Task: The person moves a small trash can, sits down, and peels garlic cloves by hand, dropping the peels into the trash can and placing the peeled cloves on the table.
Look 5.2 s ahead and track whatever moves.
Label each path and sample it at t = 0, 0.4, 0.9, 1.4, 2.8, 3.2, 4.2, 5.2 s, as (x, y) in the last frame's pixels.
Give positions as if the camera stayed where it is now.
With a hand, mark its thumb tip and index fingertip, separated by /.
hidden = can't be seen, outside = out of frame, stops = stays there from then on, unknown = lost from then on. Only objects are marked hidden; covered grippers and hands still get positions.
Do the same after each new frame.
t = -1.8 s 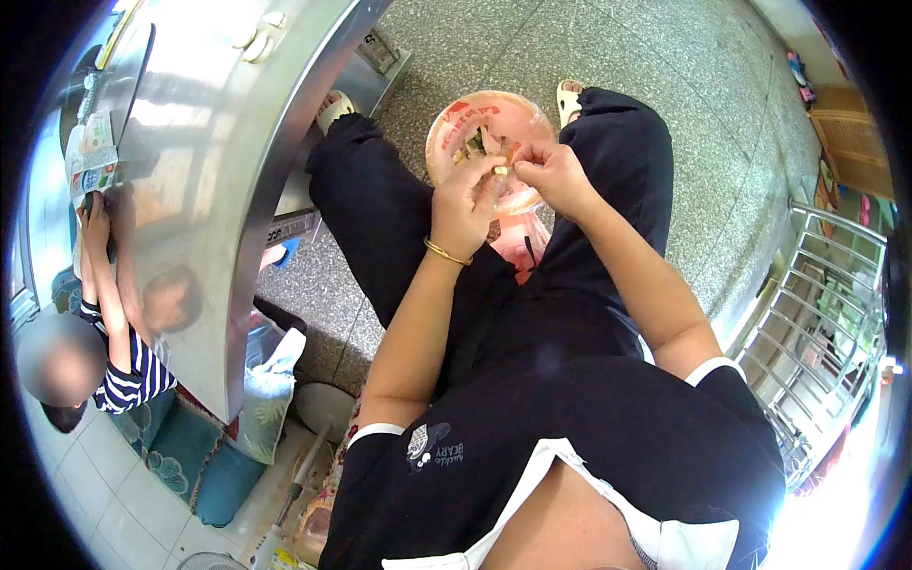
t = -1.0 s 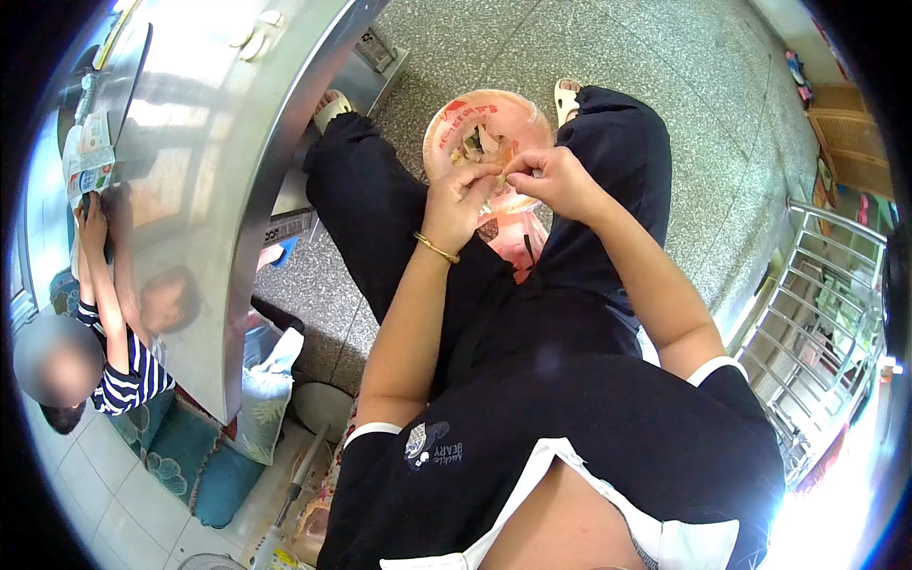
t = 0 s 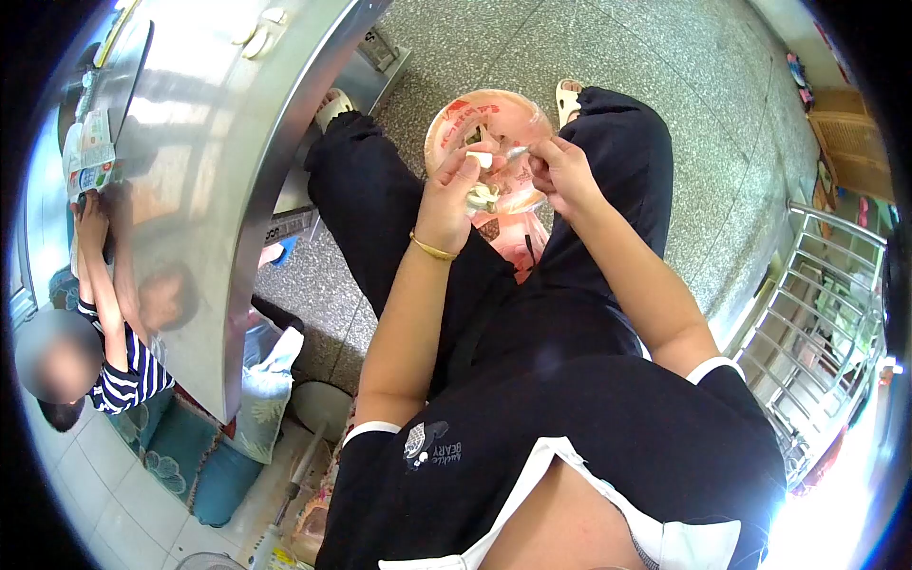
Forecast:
plump garlic clove: (480, 160) (491, 164) (503, 167) (500, 163) hidden (499, 172) (492, 169) (482, 164)
left hand: (475, 159)/(488, 146) (486, 170)/(493, 158) (497, 177)/(497, 162) (497, 175)/(497, 159) (509, 189)/(509, 174) (496, 176)/(502, 161) (484, 168)/(489, 155) (468, 163)/(485, 154)
right hand: (530, 148)/(532, 150) (509, 156)/(506, 158) (509, 171)/(508, 169) (513, 166)/(512, 166) (520, 183)/(521, 184) (528, 169)/(528, 170) (511, 173)/(505, 165) (517, 162)/(518, 162)

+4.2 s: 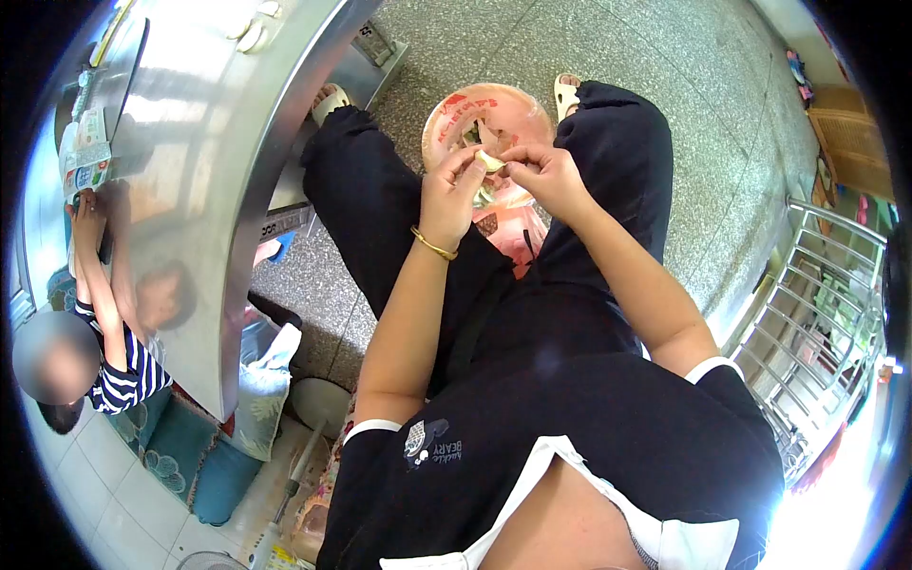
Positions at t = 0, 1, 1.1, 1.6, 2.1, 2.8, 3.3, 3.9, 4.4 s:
plump garlic clove: (490, 162) (480, 158) (477, 155) (343, 95) (223, 90) stops
partial garlic bulb: (482, 197) (473, 193) (469, 192) (366, 146) (283, 95) hidden hidden hidden hidden
left hand: (482, 162)/(487, 149) (466, 157)/(482, 147) (462, 154)/(478, 148) (342, 116)/(329, 106) (321, 39)/(325, 20) (424, 82)/(417, 79) (435, 62)/(432, 67) (473, 150)/(461, 134) (507, 125)/(499, 136)
right hand: (509, 167)/(503, 159) (515, 156)/(516, 155) (513, 153)/(516, 153) (523, 150)/(510, 145) (538, 151)/(525, 149) (543, 117)/(547, 124) (556, 117)/(560, 121) (557, 129)/(546, 129) (547, 147)/(542, 129)

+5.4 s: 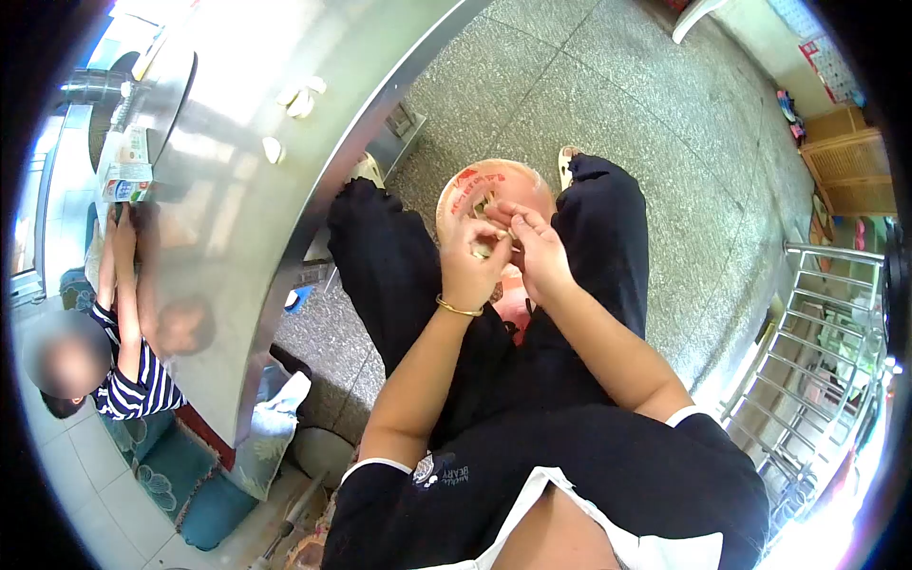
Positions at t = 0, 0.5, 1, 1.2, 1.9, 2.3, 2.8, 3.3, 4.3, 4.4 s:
small garlic clove: (510, 235) (502, 242) (505, 251) (506, 255) (505, 242) (504, 235) (501, 246) (495, 239) (484, 224) (484, 224)
left hand: (507, 240)/(494, 233) (500, 249)/(495, 238) (505, 260)/(496, 250) (508, 263)/(498, 255) (506, 258)/(500, 253) (502, 249)/(498, 235) (500, 254)/(495, 243) (501, 249)/(496, 237) (485, 227)/(485, 217) (485, 227)/(485, 218)
right hand: (516, 217)/(501, 206) (512, 245)/(509, 245) (515, 252)/(513, 254) (518, 259)/(516, 260) (514, 254)/(512, 254) (517, 233)/(514, 234) (509, 248)/(510, 246) (510, 243)/(510, 240) (503, 227)/(497, 222) (499, 228)/(495, 223)

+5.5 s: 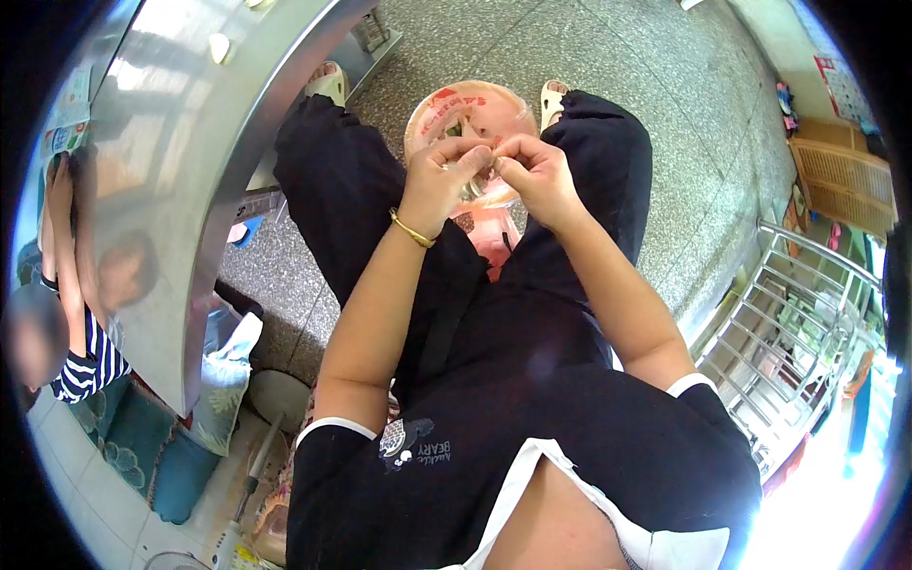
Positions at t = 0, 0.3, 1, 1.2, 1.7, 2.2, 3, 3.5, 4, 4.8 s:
small garlic clove: (492, 157) (493, 164) (490, 153) (480, 149) (487, 158) (495, 161) (488, 154) (499, 153) (495, 155) (254, 6)
left hand: (480, 150)/(489, 146) (482, 151)/(494, 153) (477, 146)/(485, 148) (470, 144)/(478, 144) (474, 148)/(483, 145) (487, 163)/(495, 163) (478, 147)/(489, 144) (484, 158)/(493, 148) (499, 166)/(498, 151) (250, 18)/(243, 11)
right hand: (497, 161)/(492, 162) (505, 165)/(501, 166) (544, 157)/(534, 157) (540, 146)/(534, 147) (498, 167)/(497, 162) (505, 173)/(505, 171) (503, 164)/(502, 157) (511, 146)/(510, 145) (507, 153)/(504, 153) (492, 144)/(488, 139)

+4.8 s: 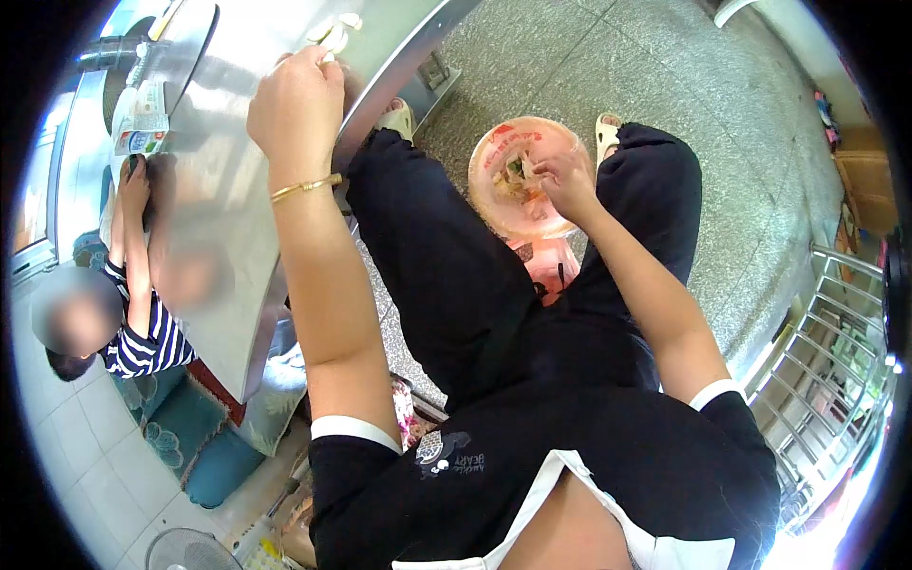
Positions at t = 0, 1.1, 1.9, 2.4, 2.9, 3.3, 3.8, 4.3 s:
partial garlic bulb: hidden (512, 165) (525, 159) (535, 177) (532, 172) (528, 171) (525, 168) (508, 176)
left hand: (327, 64)/(319, 56) (496, 144)/(514, 142) (540, 175)/(531, 137) (542, 188)/(546, 159) (547, 186)/(545, 156) (543, 189)/(539, 155) (541, 180)/(540, 155) (540, 175)/(539, 154)
right hand: (544, 175)/(540, 171) (532, 163)/(533, 150) (547, 169)/(542, 161) (549, 179)/(539, 172) (551, 171)/(539, 170) (544, 172)/(540, 172) (560, 163)/(544, 166) (562, 157)/(541, 158)

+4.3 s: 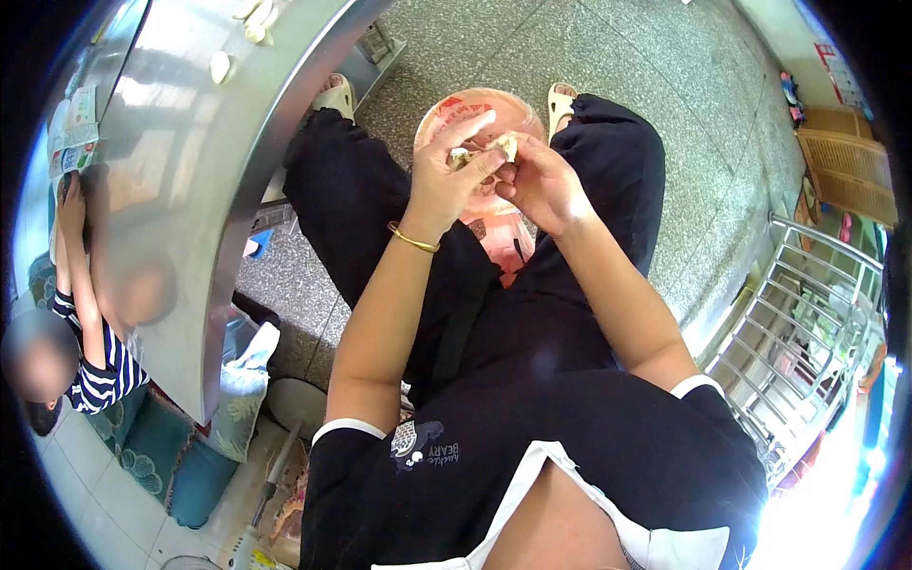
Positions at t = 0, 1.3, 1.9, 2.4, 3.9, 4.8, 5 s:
yellowish garlic clove: (506, 147) (503, 153) (512, 157) hidden (533, 159) (538, 153) (531, 157)
left hand: (499, 156)/(497, 133) (498, 158)/(501, 151) (492, 155)/(497, 150) (499, 164)/(490, 151) (494, 156)/(497, 138) (497, 157)/(494, 143) (495, 158)/(489, 143)
right hand: (523, 136)/(499, 137) (507, 152)/(495, 161) (520, 141)/(500, 157) (506, 152)/(499, 156) (508, 158)/(505, 158) (507, 147)/(508, 143) (505, 152)/(508, 147)

